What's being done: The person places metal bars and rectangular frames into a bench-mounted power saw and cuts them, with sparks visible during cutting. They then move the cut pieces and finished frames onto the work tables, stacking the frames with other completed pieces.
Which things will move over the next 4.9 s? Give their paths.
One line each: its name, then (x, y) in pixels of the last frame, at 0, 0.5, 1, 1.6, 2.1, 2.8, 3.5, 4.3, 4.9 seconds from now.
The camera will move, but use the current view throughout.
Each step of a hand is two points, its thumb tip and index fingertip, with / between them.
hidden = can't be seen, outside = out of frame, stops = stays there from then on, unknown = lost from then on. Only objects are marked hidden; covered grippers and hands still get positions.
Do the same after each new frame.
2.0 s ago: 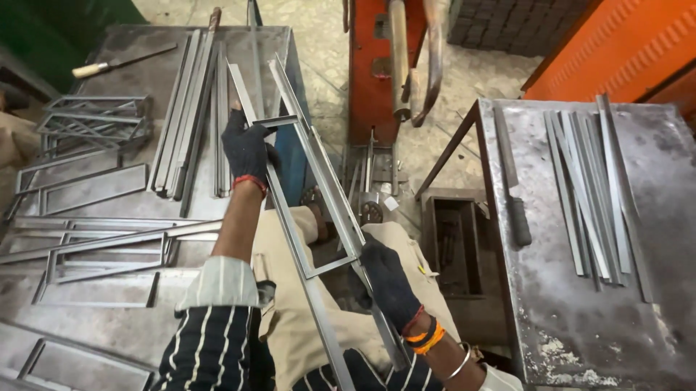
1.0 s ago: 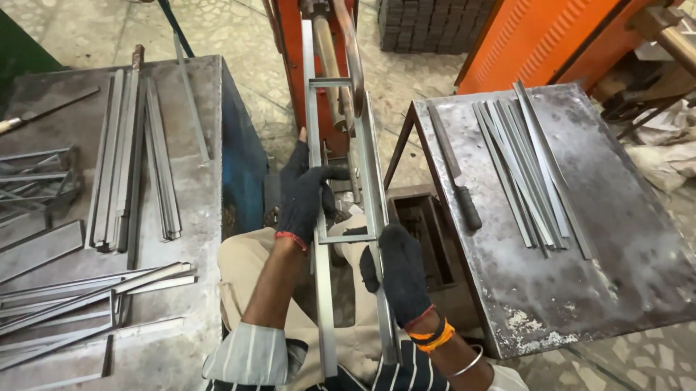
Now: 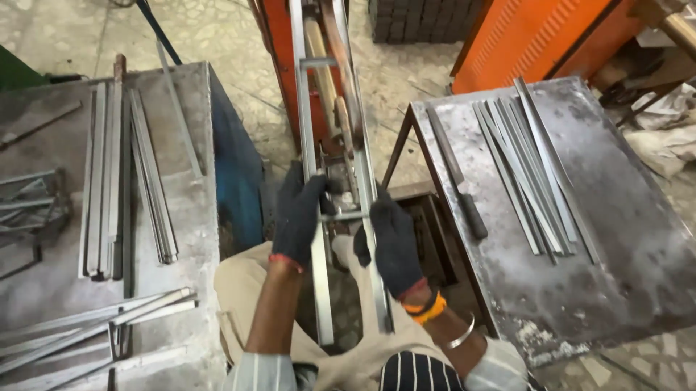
flat metal gauge plate with thin rod: (365, 141) (363, 99) (365, 101) (367, 178) (368, 205) (298, 224) (262, 274) (280, 207) (273, 233)
rectangular metal frame with two long rails: (334, 141) (329, 90) (331, 99) (334, 195) (337, 218) (257, 223) outside outside outside
left hand: (320, 174)/(325, 164) (314, 121)/(312, 102) (318, 128)/(321, 125) (319, 224)/(321, 206) (316, 257)/(311, 225) (262, 248)/(260, 235) outside (194, 229)/(174, 214) (212, 232)/(203, 232)
right hand: (378, 202)/(364, 185) (373, 146)/(362, 166) (376, 149)/(367, 175) (383, 261)/(369, 259) (374, 296)/(365, 278) (306, 261)/(327, 268) (280, 284)/(289, 305) (287, 239)/(284, 222) (281, 258)/(278, 243)

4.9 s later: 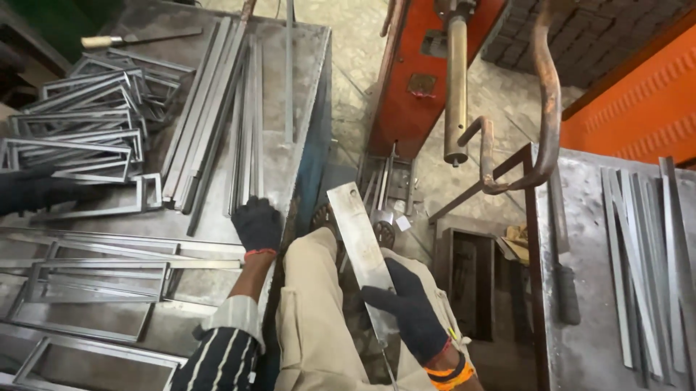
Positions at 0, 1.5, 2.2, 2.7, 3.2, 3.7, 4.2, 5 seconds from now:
flat metal gauge plate with thin rod: (362, 257) (376, 270) (367, 278) (373, 276) (371, 289) (384, 283) (368, 243) (372, 240)
long metal angle bar: hidden (249, 127) (259, 134) (257, 141) (277, 198) (315, 223) (346, 153) (362, 254)
left hand: (277, 213)/(267, 209) (286, 200)/(286, 195) (280, 219)/(268, 215) (254, 211)/(250, 207) (284, 251)/(278, 238) (324, 244)/(333, 252) (339, 254)/(347, 249) (346, 212)/(354, 207)
right hand: (366, 291)/(361, 268) (379, 301)/(373, 277) (368, 305)/(364, 283) (374, 305)/(371, 284) (374, 316)/(366, 289) (384, 308)/(380, 295) (368, 283)/(382, 273) (368, 270)/(384, 250)

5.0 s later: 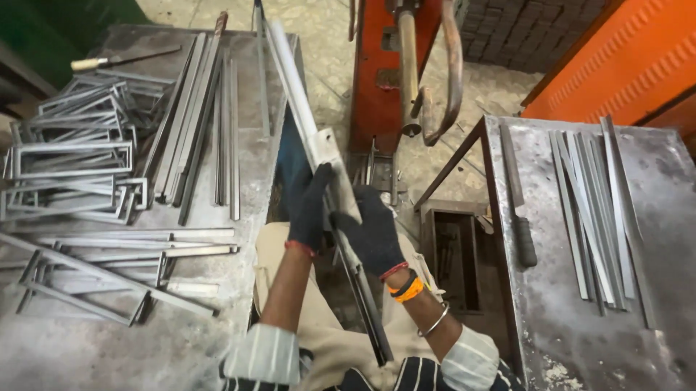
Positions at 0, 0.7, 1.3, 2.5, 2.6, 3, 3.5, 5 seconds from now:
flat metal gauge plate with thin rod: (339, 187) (267, 219) (288, 225) (318, 204) (329, 199) (375, 183) (441, 190) (456, 115)
rectangular metal frame with attached rail: (85, 286) (85, 286) (94, 280) (275, 186) (295, 196) (345, 186) (414, 190) (433, 99)
long metal angle bar: (329, 195) (265, 236) (285, 238) (315, 223) (325, 219) (371, 212) (438, 221) (449, 133)
left hand: (317, 168)/(325, 166) (224, 194)/(249, 204) (148, 265)/(153, 265) (246, 146)/(234, 120) (264, 153)/(257, 127) (314, 165)/(308, 149) (389, 205)/(373, 156) (398, 141)/(401, 126)
right hand: (337, 212)/(350, 196) (314, 241)/(296, 273) (326, 249)/(312, 277) (343, 260)/(335, 272) (352, 256)/(348, 259) (386, 251)/(376, 252) (442, 271)/(419, 294) (452, 178)/(428, 192)

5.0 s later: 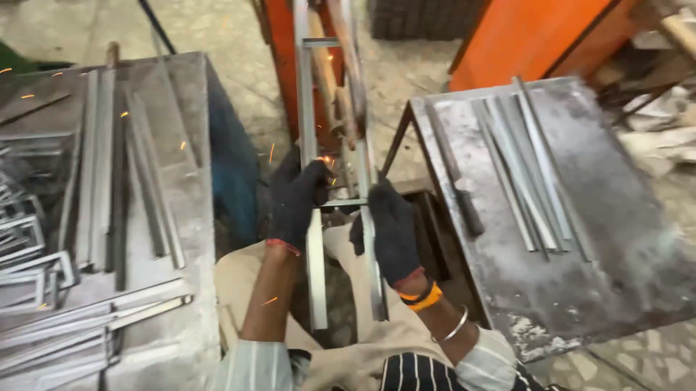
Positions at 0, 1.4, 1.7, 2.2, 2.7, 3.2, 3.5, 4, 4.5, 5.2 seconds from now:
flat metal gauge plate with thin rod: (365, 130) (367, 222) (372, 226) (262, 224) (220, 353) (267, 230) (293, 233) (292, 251) (270, 226) (268, 227)
rectangular metal frame with attached rail: (334, 125) (334, 227) (338, 235) (207, 230) outside outside stops
long metal angle bar: (361, 152) (361, 258) (364, 261) (246, 237) outside outside stops
long metal angle bar: hidden hidden hidden hidden (133, 202) (133, 202) (148, 179) (187, 264) (210, 180) (251, 254)
left hand: (319, 167)/(320, 150) (313, 257)/(316, 251) (316, 267)/(318, 260) (226, 259)/(215, 240) outside (157, 312)/(148, 305) (190, 247)/(178, 251) (223, 285)/(231, 270) (250, 233)/(266, 234) (240, 231)/(254, 222)
right hand: (378, 194)/(361, 210) (362, 300)/(349, 299) (360, 312)/(354, 312) (278, 259)/(295, 259) (236, 358)/(258, 373) (273, 254)/(269, 241) (298, 255)/(295, 243) (297, 272)/(293, 256) (277, 256)/(291, 247) (280, 264)/(291, 244)

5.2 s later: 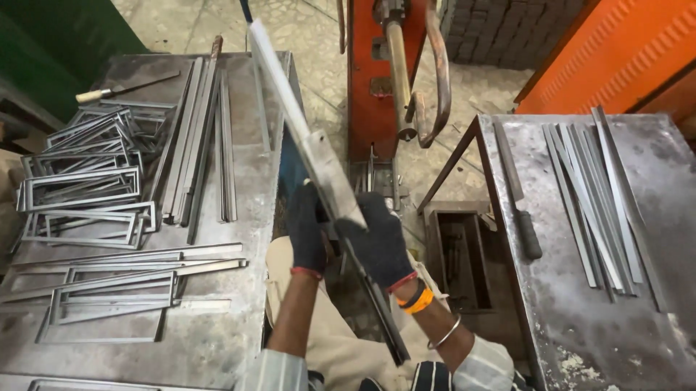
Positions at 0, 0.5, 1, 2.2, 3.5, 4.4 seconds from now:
flat metal gauge plate with thin rod: (335, 185) (303, 213) (305, 228) (310, 209) (436, 179) (445, 120)
rectangular metal frame with attached rail: hidden (108, 281) (110, 279) (269, 203) (431, 159) (433, 104)
long metal angle bar: (328, 195) (297, 230) (290, 241) (309, 228) (440, 195) (444, 140)
left hand: (304, 188)/(317, 183) (277, 194)/(294, 196) (196, 258)/(197, 249) (239, 165)/(227, 141) (390, 181)/(375, 138) (392, 151)/(394, 150)
right hand: (340, 220)/(353, 204) (334, 257)/(320, 276) (339, 253)/(324, 285) (340, 261)/(321, 280) (438, 247)/(424, 267) (444, 181)/(430, 163)

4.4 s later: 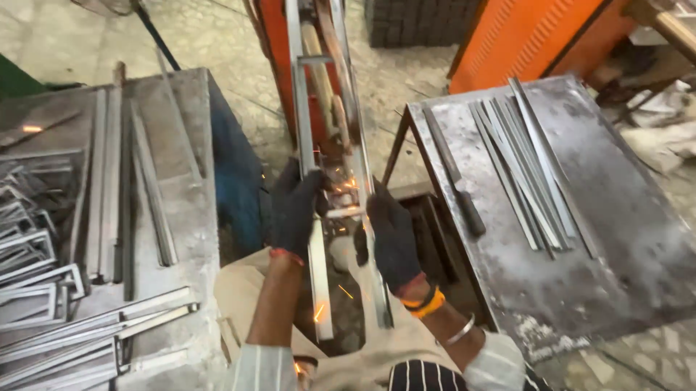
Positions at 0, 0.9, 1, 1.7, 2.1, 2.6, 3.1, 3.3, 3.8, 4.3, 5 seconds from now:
flat metal gauge plate with thin rod: (364, 136) (361, 161) (362, 184) (355, 211) (239, 294) (193, 342) (261, 232) (292, 237) (292, 252) (290, 258) (269, 196)
rectangular metal frame with attached rail: (331, 138) (325, 172) (326, 195) (317, 224) (177, 294) outside stops
long metal angle bar: (360, 163) (356, 194) (356, 218) (348, 247) (215, 294) outside stops
long metal angle bar: hidden hidden hidden hidden hidden (154, 179) (154, 179) (154, 179) (166, 176) (212, 261) (232, 139)
left hand: (320, 175)/(322, 173) (312, 199)/(312, 184) (310, 224)/(312, 217) (300, 258)/(300, 239) (197, 312)/(197, 311) outside (188, 270)/(175, 260) (196, 245)/(177, 240) (197, 249)/(188, 243) (221, 287)/(235, 275) (289, 263)/(298, 266)
right hand: (375, 199)/(361, 180) (371, 247)/(366, 230) (369, 268)/(364, 252) (348, 285)/(344, 269) (272, 319)/(288, 316) (221, 347)/(225, 367) (267, 255)/(262, 246) (295, 257)/(292, 252) (294, 269)/(290, 264) (294, 279)/(291, 270) (272, 224)/(282, 205)

